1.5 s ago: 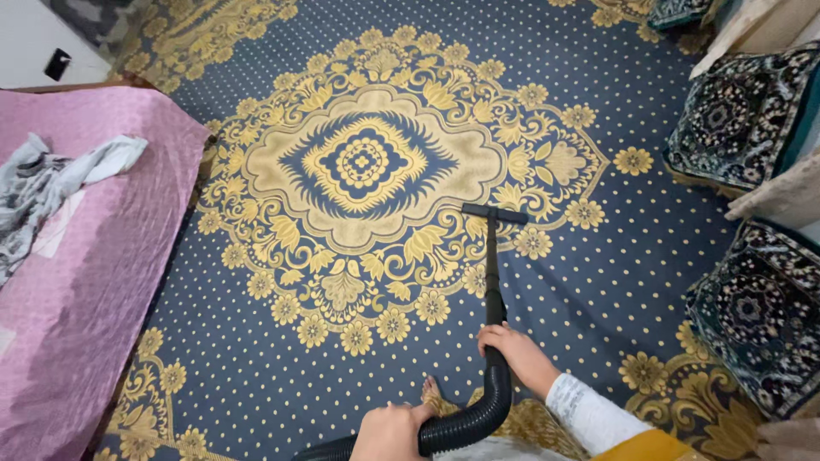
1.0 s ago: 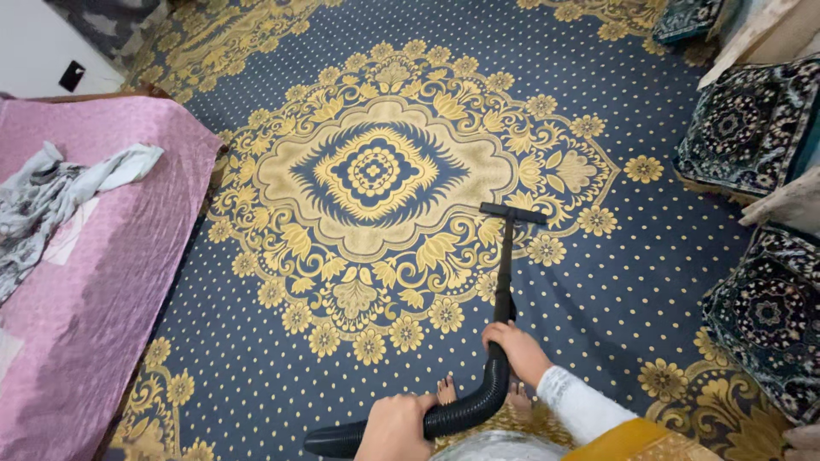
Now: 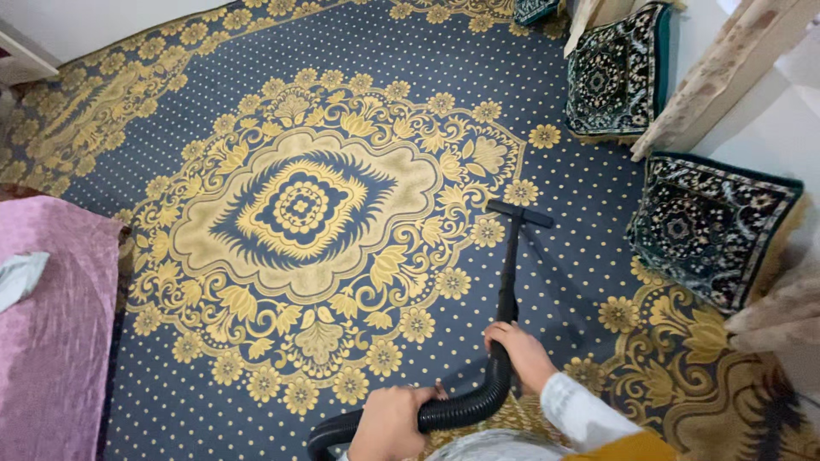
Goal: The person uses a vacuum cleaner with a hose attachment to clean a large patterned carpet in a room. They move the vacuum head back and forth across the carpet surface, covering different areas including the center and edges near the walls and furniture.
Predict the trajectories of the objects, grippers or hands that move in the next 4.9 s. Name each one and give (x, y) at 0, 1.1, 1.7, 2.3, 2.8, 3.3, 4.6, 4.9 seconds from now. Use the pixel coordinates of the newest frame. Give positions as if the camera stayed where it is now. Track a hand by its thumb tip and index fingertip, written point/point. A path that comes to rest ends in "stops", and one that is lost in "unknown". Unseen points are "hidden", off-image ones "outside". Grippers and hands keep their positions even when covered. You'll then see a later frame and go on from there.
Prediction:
black vacuum wand with hose and floor head: (506, 301) (525, 283) (457, 303) (367, 324) (398, 320) (419, 309) (427, 382) (433, 377)
left hand: (422, 432)/(438, 403) (455, 431)/(457, 406) (387, 440)/(390, 432) outside (386, 459)/(380, 458) outside/(424, 453) outside outside
right hand: (499, 346)/(491, 346) (518, 344)/(511, 333) (458, 364)/(454, 359) (372, 382)/(367, 379) (427, 379)/(404, 375) (453, 364)/(439, 370) (467, 444)/(453, 447) (488, 438)/(475, 441)

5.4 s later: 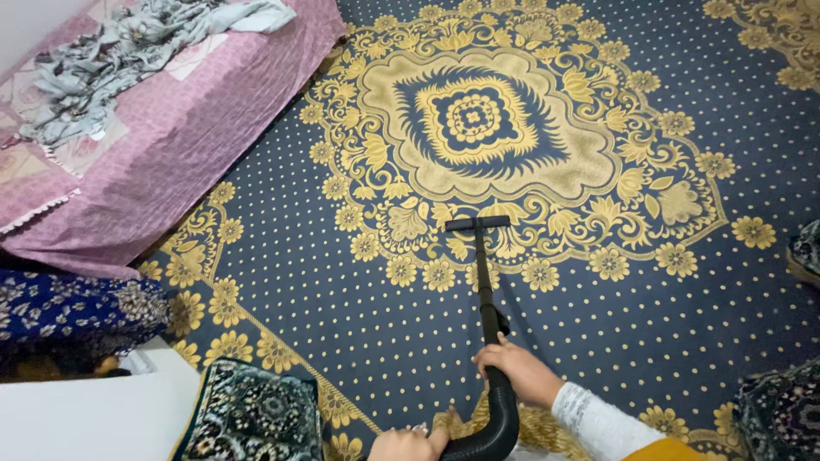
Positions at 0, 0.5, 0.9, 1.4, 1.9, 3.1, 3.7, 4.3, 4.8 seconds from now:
black vacuum wand with hose and floor head: (488, 316) (482, 333) (480, 346) (472, 330) (474, 322) (419, 316) (312, 323) (280, 299) (263, 234)
left hand: (429, 444)/(433, 431) (430, 454)/(425, 449) (428, 455)/(434, 447) (429, 458)/(439, 446) outside/(457, 448) outside/(437, 450) (314, 457)/(320, 444) (289, 420)/(297, 408) (291, 335)/(296, 326)
right hand: (496, 379)/(485, 372) (489, 400)/(479, 395) (491, 407)/(481, 407) (486, 394)/(474, 388) (495, 385)/(483, 381) (452, 371)/(441, 373) (338, 381)/(329, 373) (320, 345)/(306, 343) (294, 272)/(283, 263)

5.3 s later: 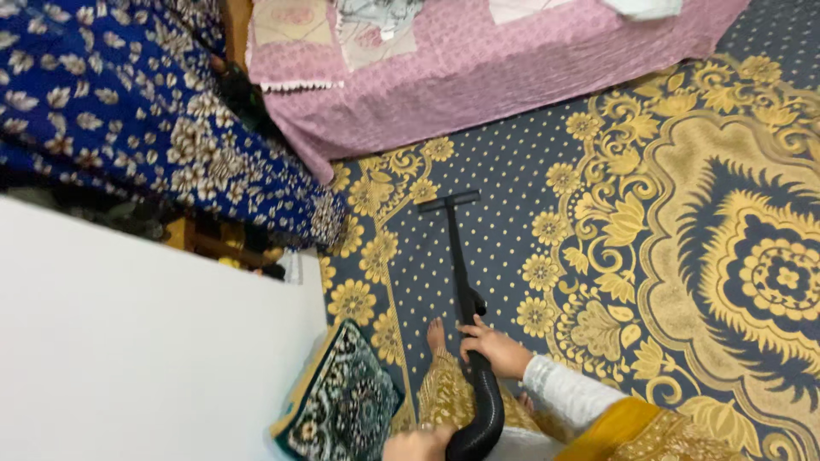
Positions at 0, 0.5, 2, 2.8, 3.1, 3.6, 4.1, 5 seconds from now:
black vacuum wand with hose and floor head: (465, 297) (440, 224) (547, 232) (616, 210) (617, 194) (624, 168) (623, 172) (642, 265)
left hand: (439, 446)/(444, 436) (380, 335)/(396, 319) (452, 283)/(459, 268) (507, 246)/(516, 233) (507, 210)/(519, 201) (503, 147)/(522, 144) (519, 141)/(536, 141) (526, 212)/(542, 209)
right hand: (475, 368)/(470, 359) (441, 278)/(437, 274) (527, 278)/(519, 278) (573, 263)/(567, 255) (569, 237)/(567, 234) (567, 201)/(568, 197) (565, 207)/(568, 200) (580, 283)/(580, 274)

